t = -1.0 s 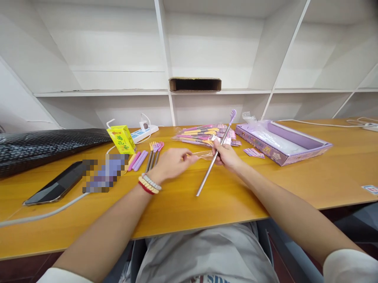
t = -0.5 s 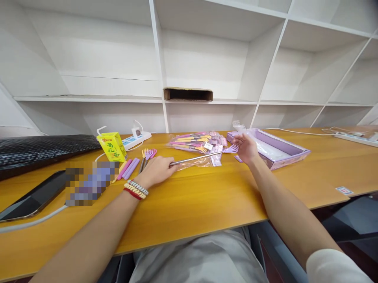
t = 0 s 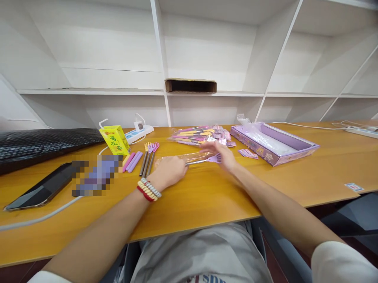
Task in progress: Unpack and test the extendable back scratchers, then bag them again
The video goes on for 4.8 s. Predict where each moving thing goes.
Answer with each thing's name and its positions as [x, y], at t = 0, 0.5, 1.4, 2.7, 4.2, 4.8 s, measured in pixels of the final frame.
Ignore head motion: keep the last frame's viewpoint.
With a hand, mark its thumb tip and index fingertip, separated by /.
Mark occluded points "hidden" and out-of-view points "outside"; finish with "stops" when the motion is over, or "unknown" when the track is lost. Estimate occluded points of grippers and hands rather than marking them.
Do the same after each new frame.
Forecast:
purple extendable back scratcher: [201, 161] [196, 157] [152, 154] stops
left hand: [184, 164]/[178, 167] [187, 157]/[186, 159] [154, 155]/[148, 156] [138, 153]/[129, 157] [166, 155]/[166, 157] [184, 163]/[184, 157]
right hand: [219, 139]/[208, 145] [221, 136]/[207, 144] [211, 145]/[205, 151] [207, 152]/[208, 160] [211, 160]/[207, 155] [210, 158]/[208, 153]

